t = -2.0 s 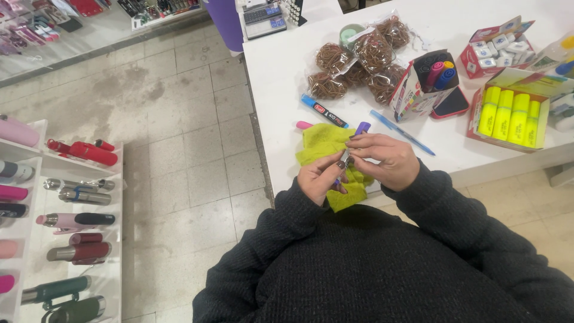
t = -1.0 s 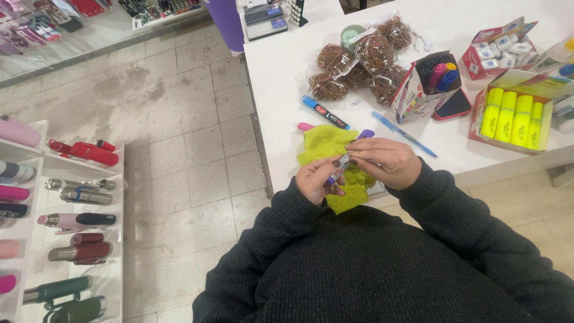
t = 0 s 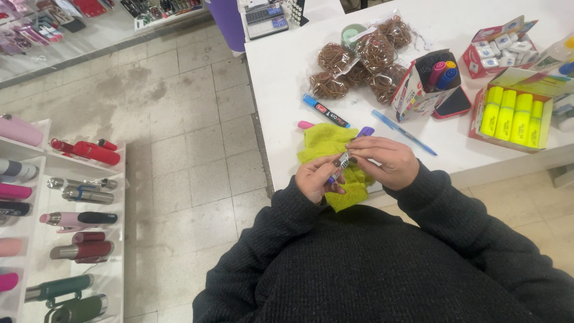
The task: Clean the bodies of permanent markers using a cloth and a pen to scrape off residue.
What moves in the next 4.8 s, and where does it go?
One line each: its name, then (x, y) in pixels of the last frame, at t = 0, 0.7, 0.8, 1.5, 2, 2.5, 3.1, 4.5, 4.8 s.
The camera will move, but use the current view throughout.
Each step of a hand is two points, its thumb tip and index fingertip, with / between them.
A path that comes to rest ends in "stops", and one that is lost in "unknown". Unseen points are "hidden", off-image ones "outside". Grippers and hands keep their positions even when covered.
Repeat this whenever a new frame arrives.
purple-capped marker: (348, 156) (341, 145) (331, 158) (330, 159) (326, 156) (332, 164) (330, 165) (334, 162) (333, 161)
left hand: (337, 164)/(339, 152) (339, 160)/(328, 140) (339, 161)/(331, 135) (342, 163)/(336, 153) (334, 158)/(328, 145) (336, 158)/(330, 148) (325, 148)/(330, 135) (342, 159)/(334, 146) (336, 152)/(331, 136)
right hand: (354, 157)/(351, 152) (356, 156)/(345, 146) (355, 159)/(342, 151) (349, 161)/(339, 156) (351, 168)/(343, 156) (346, 176)/(347, 165) (353, 168)/(341, 165) (340, 166)/(348, 164) (346, 166)/(348, 167)

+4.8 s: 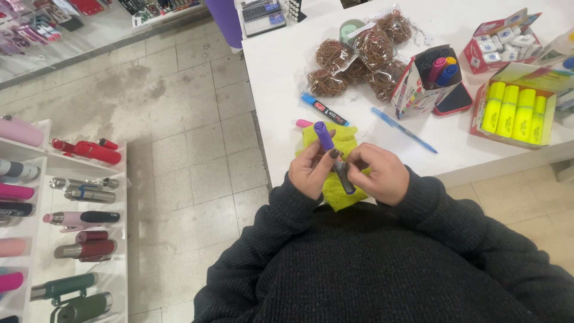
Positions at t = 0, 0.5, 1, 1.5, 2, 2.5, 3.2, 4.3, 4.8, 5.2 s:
purple-capped marker: (335, 159) (330, 156) (330, 156) (334, 154) (345, 168) (346, 172) (343, 153) (396, 153) (382, 160) (404, 157)
left hand: (338, 150)/(333, 134) (326, 146)/(325, 126) (322, 146)/(323, 128) (334, 153)/(329, 135) (343, 160)/(342, 143) (340, 158)/(346, 144) (350, 164)/(350, 139) (409, 174)/(413, 143) (416, 158)/(405, 158) (426, 170)/(423, 147)
right hand: (348, 164)/(350, 165) (355, 161)/(346, 154) (375, 154)/(354, 158) (349, 165)/(350, 154) (348, 185)/(356, 188) (353, 172)/(351, 191) (354, 178)/(351, 179) (411, 178)/(415, 198) (383, 190)/(392, 176) (416, 176)/(419, 198)

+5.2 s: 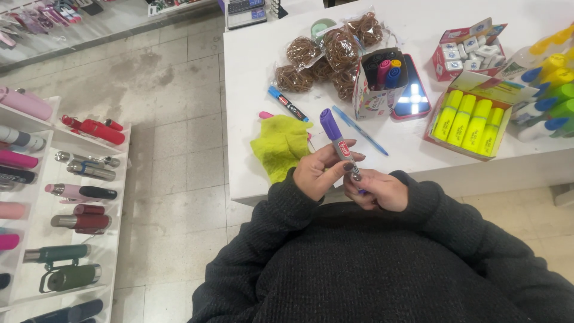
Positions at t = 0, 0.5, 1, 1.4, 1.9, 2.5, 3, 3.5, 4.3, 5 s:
purple-capped marker: (343, 151) (333, 154) (330, 155) (313, 147) (302, 144) (296, 146) (299, 147) (302, 148) stops
blue ballpoint pen: (360, 130) (360, 130) (360, 130) (360, 130) (360, 130) (360, 130) (360, 130) (363, 125) (358, 152) (362, 145)
left hand: (355, 164)/(358, 142) (345, 164)/(343, 152) (321, 147)/(343, 143) (312, 143)/(312, 139) (305, 141)/(302, 135) (297, 144)/(298, 139) (302, 151)/(299, 143) (306, 148)/(306, 138) (306, 155)/(306, 147) (305, 154)/(305, 147)
right hand: (354, 171)/(357, 193) (333, 183)/(348, 181) (341, 176)/(353, 193) (357, 153)/(351, 146) (345, 120)/(335, 111) (333, 110)/(320, 102) (356, 130)/(361, 134) (370, 134)/(377, 131) (331, 143)/(332, 136) (334, 154)/(336, 152)

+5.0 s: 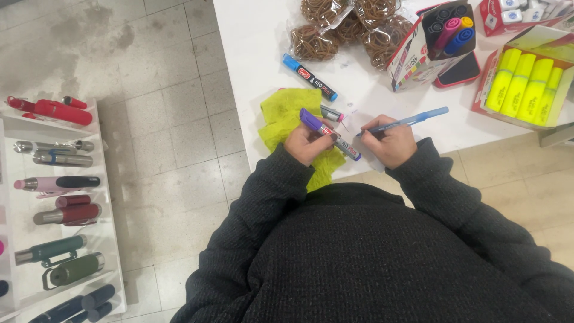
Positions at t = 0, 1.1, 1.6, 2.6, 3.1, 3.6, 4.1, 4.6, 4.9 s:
purple-capped marker: (330, 135) (331, 134) (329, 134) (327, 129) (333, 124) (331, 124) (321, 123) (322, 124) (325, 127)
blue ballpoint pen: (403, 122) (407, 121) (405, 120) (411, 179) (387, 157) (380, 150) (392, 138) (384, 151) (379, 146)
left hand: (335, 139)/(333, 129) (334, 139)/(332, 129) (335, 138)/(332, 128) (348, 125)/(349, 121) (356, 133)/(341, 124) (357, 133)/(343, 126) (340, 121)/(331, 120) (339, 117)/(329, 114) (341, 127)/(332, 119)
right hand: (362, 133)/(364, 129) (365, 131)/(366, 127) (367, 129)/(368, 125) (386, 146)/(380, 138) (369, 134)/(360, 127) (359, 128)/(357, 124) (374, 107)/(382, 113) (362, 126)/(368, 124) (365, 124)/(364, 118)

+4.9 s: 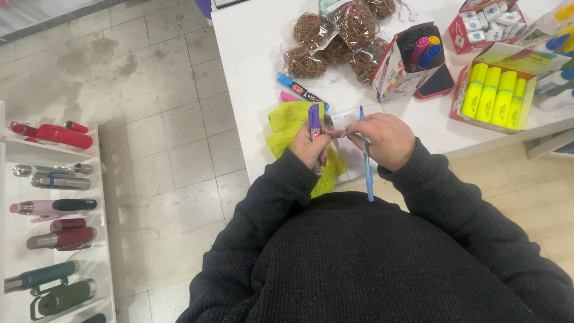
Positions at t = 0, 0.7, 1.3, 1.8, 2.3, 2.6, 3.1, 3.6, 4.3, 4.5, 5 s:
purple-capped marker: (316, 138) (313, 141) (322, 131) (322, 130) (322, 129) (324, 128) (329, 124) (332, 122) (343, 130) (335, 125) (360, 111)
blue ballpoint pen: (366, 154) (381, 148) (372, 152) (368, 151) (365, 148) (370, 152) (380, 153) (379, 154) (392, 149) (384, 153) (362, 138)
left hand: (330, 138)/(323, 131) (311, 118)/(322, 123) (320, 124)/(322, 120) (324, 127)/(325, 124) (321, 128)/(322, 123) (337, 136)/(326, 125) (324, 125)/(323, 119) (330, 128)/(323, 117) (334, 132)/(331, 117) (330, 125)/(326, 112) (306, 145)/(303, 142)
right hand: (352, 134)/(352, 129) (356, 134)/(363, 126) (347, 141)/(358, 131) (344, 139)/(356, 130) (343, 137)/(357, 128) (342, 138)/(358, 135) (349, 137)/(364, 134) (351, 135)/(363, 134) (353, 133)/(365, 132) (352, 138)/(356, 122) (364, 129)/(369, 118)

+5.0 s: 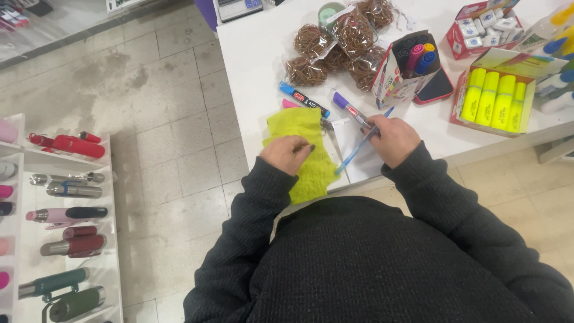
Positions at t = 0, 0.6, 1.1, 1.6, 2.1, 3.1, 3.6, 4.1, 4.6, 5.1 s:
purple-capped marker: (355, 113) (355, 98) stops
blue ballpoint pen: (363, 142) (358, 160) (331, 140) (355, 139) (348, 151) (354, 154) (353, 154) (355, 152) stops
pink-capped marker: (307, 115) (307, 115) (304, 108) (286, 98) (297, 116) (306, 123) (306, 118) (304, 110) (303, 104) (304, 104)
left hand: (309, 148)/(305, 145) (318, 130)/(309, 131) (307, 138)/(301, 134) (317, 123)/(315, 108) (330, 134)/(322, 116) (333, 141)/(321, 118) stops
right hand: (366, 132)/(370, 122) (352, 144)/(352, 138) (330, 119)/(338, 116) (327, 118)/(341, 117) (333, 133)/(342, 131) (336, 133)/(345, 133) (337, 135)/(345, 134) (336, 131)/(344, 129) stops

